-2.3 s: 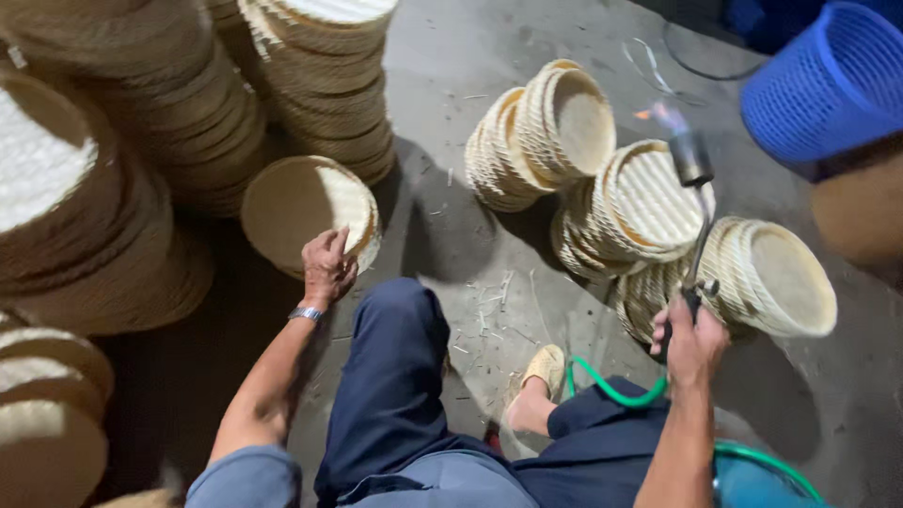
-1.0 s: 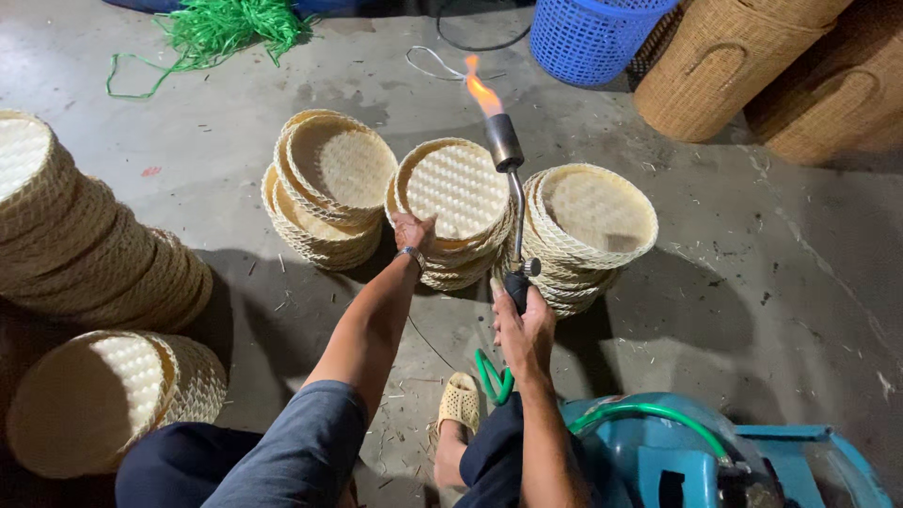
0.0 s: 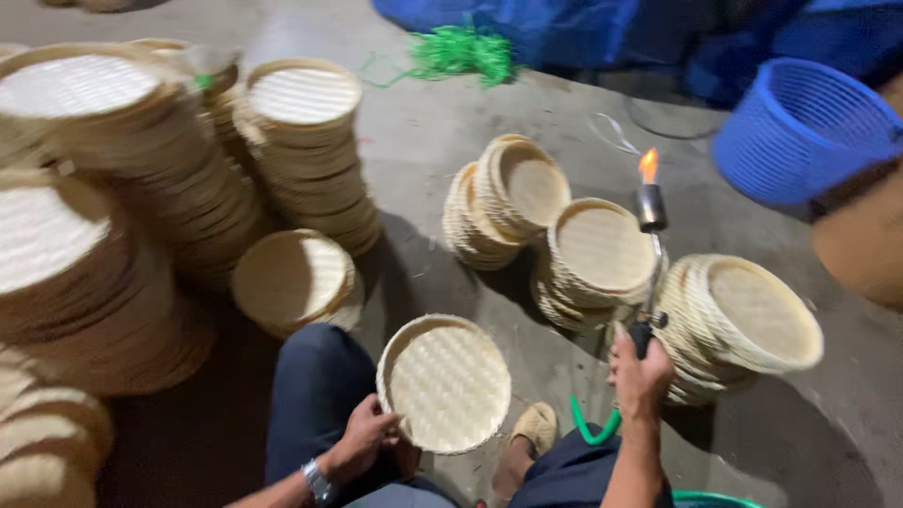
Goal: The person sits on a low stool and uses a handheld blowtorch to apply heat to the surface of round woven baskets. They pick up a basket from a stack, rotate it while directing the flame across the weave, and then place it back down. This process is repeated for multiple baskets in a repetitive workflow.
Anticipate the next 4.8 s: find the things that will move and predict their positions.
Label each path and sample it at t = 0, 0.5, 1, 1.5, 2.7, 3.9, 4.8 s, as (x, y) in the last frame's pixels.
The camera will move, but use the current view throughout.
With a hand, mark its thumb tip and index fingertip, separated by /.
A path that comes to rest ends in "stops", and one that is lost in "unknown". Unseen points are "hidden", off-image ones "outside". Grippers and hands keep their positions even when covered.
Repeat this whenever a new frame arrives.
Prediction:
gas blowtorch with green hose: (657, 268) (628, 268) (790, 362) (804, 373) (487, 322) (520, 287) (523, 284)
round woven basket tray: (444, 382) (370, 324) (402, 314) (381, 351) (351, 185) (387, 235) (403, 263)
left hand: (398, 415)/(397, 404) (363, 371)/(360, 356) (378, 354)/(374, 341) (366, 387)/(358, 381) (374, 252)/(360, 254) (360, 287)/(358, 272) (361, 291)/(364, 275)
right hand: (617, 330)/(620, 341) (607, 339)/(608, 350) (755, 357)/(750, 370) (721, 384)/(723, 408) (516, 385)/(536, 362) (536, 356)/(557, 352) (535, 351)/(557, 356)

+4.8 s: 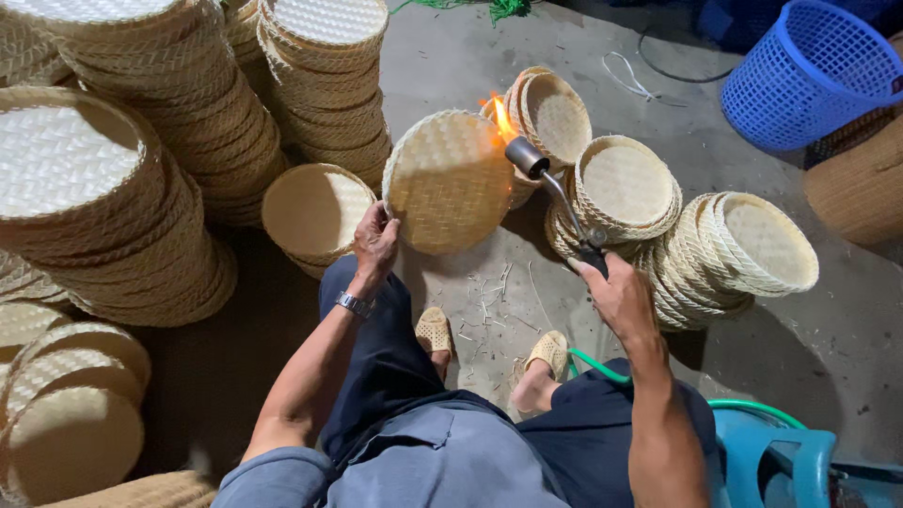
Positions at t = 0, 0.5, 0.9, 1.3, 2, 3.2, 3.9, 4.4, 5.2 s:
gas blowtorch with green hose: (564, 202) (565, 197) (553, 201) (554, 213) (563, 208) (602, 210) (515, 241) (507, 269) (529, 248)
round woven basket tray: (449, 182) (452, 189) (451, 192) (455, 186) (473, 191) (507, 285) (480, 216) (443, 165) (430, 162)
left hand: (395, 220)/(396, 205) (398, 215)/(398, 200) (398, 213)/(398, 197) (403, 218)/(403, 205) (433, 245)/(427, 244) (468, 242)/(471, 235) (430, 239)/(430, 230) (405, 213)/(404, 209) (393, 215)/(389, 205)
right hand: (577, 263)/(594, 269) (576, 255)/(592, 271) (566, 259)/(580, 275) (564, 275)/(576, 289) (551, 277)/(554, 291) (591, 279)/(597, 292) (529, 297)/(548, 302) (539, 325)/(555, 331) (549, 300)/(569, 303)

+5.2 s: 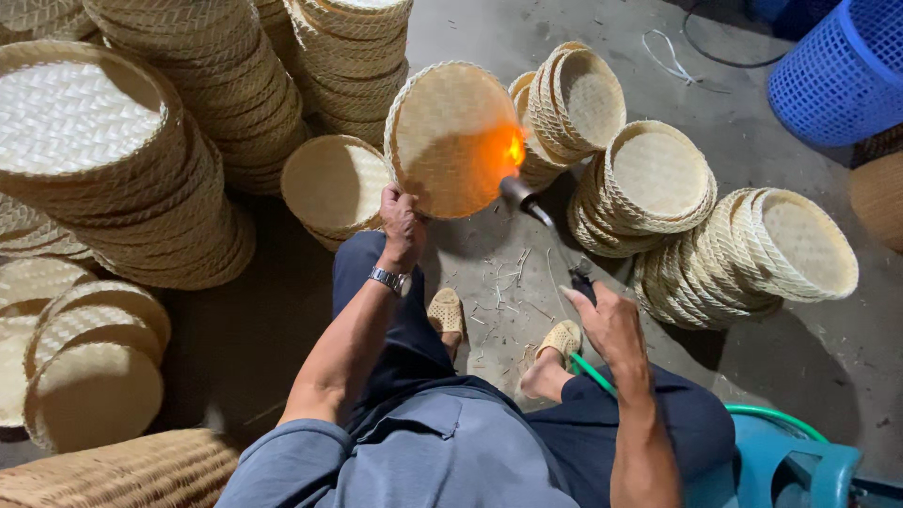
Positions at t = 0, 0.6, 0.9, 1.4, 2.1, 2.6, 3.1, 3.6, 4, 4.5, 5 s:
gas blowtorch with green hose: (552, 234) (567, 227) (578, 214) (585, 207) (553, 201) (578, 213) (623, 239) (652, 246) (629, 239) (576, 218) (576, 204)
round woven basket tray: (453, 140) (463, 145) (465, 155) (468, 167) (493, 192) (486, 197) (495, 247) (509, 281) (485, 195) (483, 177) (488, 165)
left hand: (413, 193)/(409, 183) (415, 192)/(413, 179) (411, 192)/(412, 180) (411, 183)/(415, 173) (438, 197)/(444, 190) (434, 204)/(432, 168) (481, 273)/(491, 236) (487, 263)/(487, 251) (469, 192)/(467, 181) (445, 166)/(456, 164) (425, 159)/(440, 158)
right hand: (569, 289)/(589, 293) (583, 279)/(603, 289) (593, 266)/(613, 276) (596, 269)/(610, 289) (569, 264)/(582, 271) (584, 265)/(595, 282) (624, 305)/(624, 327) (641, 317)/(637, 332) (624, 308)/(621, 323) (592, 295)/(592, 298) (590, 285)/(587, 293)

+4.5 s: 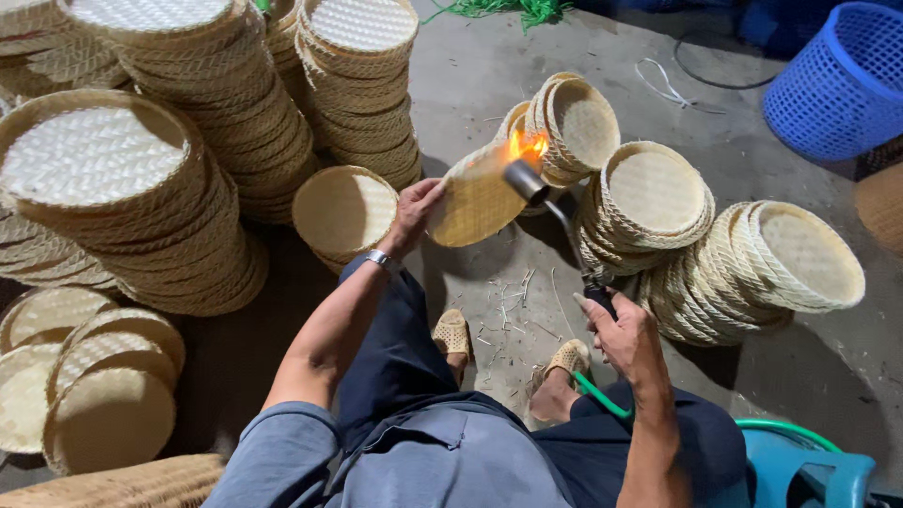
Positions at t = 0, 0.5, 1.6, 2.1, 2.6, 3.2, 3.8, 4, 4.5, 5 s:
gas blowtorch with green hose: (567, 230) (566, 216) (584, 254) (589, 214) (553, 253) (595, 226) (574, 216) (553, 223) (547, 252) (562, 255)
round woven basket tray: (478, 195) (482, 183) (465, 161) (481, 166) (444, 121) (458, 168) (496, 190) (496, 198) (463, 169) (469, 167)
left hand: (442, 186)/(452, 184) (422, 180)/(436, 178) (396, 180)/(410, 173) (407, 184)/(420, 192) (379, 164)/(389, 148) (385, 158)/(400, 155) (446, 184)/(460, 180) (460, 190)/(473, 183) (427, 163)/(440, 151) (419, 153)/(434, 144)
right hand: (586, 303)/(587, 307) (584, 294)/(581, 302) (596, 322)/(599, 345) (598, 284)/(597, 300) (574, 325)/(576, 335) (613, 296)/(616, 323) (600, 284)/(605, 304) (589, 291)/(595, 305) (589, 316)/(587, 314) (596, 314)/(608, 336)

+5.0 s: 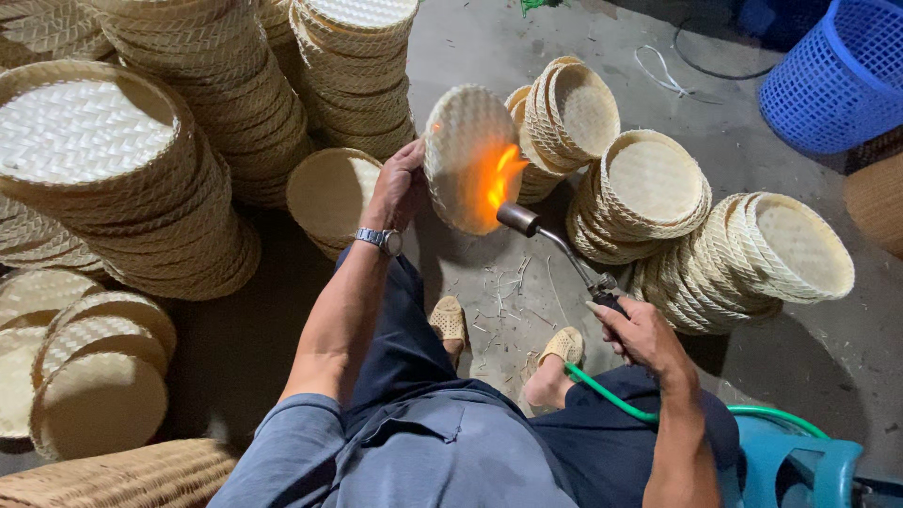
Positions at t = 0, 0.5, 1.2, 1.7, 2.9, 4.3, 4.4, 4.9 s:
gas blowtorch with green hose: (564, 250) (550, 234) (557, 206) (571, 245) (627, 209) (766, 177) (763, 175) (761, 184)
round woven basket tray: (473, 158) (465, 209) (466, 227) (458, 173) (341, 186) stops
left hand: (422, 143)/(438, 135) (455, 172)/(472, 171) (437, 192)/(471, 214) (419, 159)/(435, 151) (367, 231)/(374, 226) (611, 188)/(592, 182) (609, 183)/(591, 182) (599, 183)/(592, 184)
right hand: (597, 309)/(608, 332) (595, 300)/(601, 316) (589, 253)/(602, 274) (608, 296)/(617, 316) (640, 278)/(639, 293) (724, 233)/(718, 234) (723, 232)/(715, 238) (723, 233)/(719, 252)

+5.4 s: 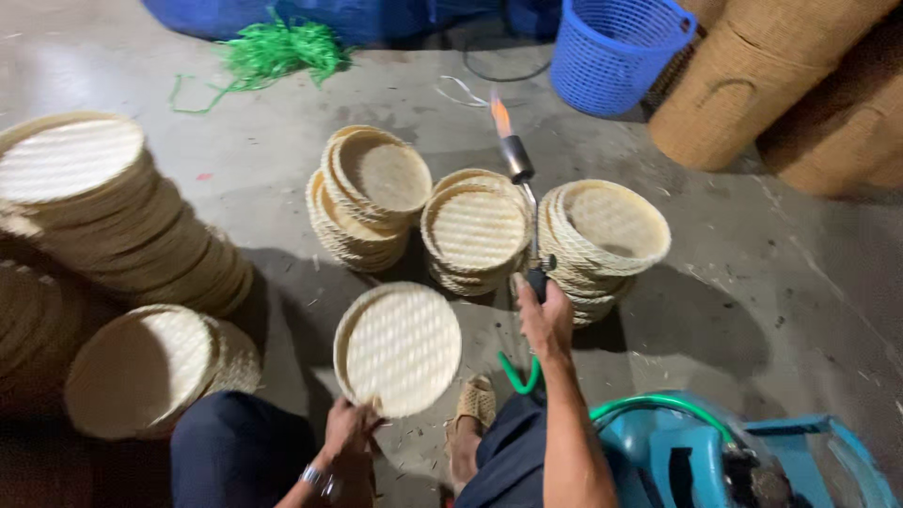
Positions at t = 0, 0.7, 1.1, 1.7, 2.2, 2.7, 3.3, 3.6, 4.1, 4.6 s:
gas blowtorch with green hose: (533, 219) (422, 289) (349, 344) (349, 334) (357, 315) (360, 310) (359, 312) (313, 310) (342, 304) (360, 311)
round woven basket tray: (398, 349) (218, 297) (169, 285) (176, 300) (196, 308) (215, 319) (233, 328) (266, 330) (238, 347) (230, 355)
left hand: (372, 397)/(371, 387) (249, 344)/(239, 348) (227, 337)/(213, 342) (220, 358)/(206, 357) (216, 367)/(205, 360) (209, 369)/(202, 354) (209, 363)/(203, 344) (237, 358)/(231, 341) (214, 360)/(210, 350) (199, 349)/(195, 341)
right hand: (518, 282)/(522, 295) (436, 360)/(447, 369) (386, 414)/(405, 399) (388, 395)/(407, 384) (393, 379)/(415, 372) (394, 372)/(417, 375) (394, 369)/(414, 375) (359, 371)/(385, 374) (378, 362)/(401, 370) (399, 370)/(419, 380)

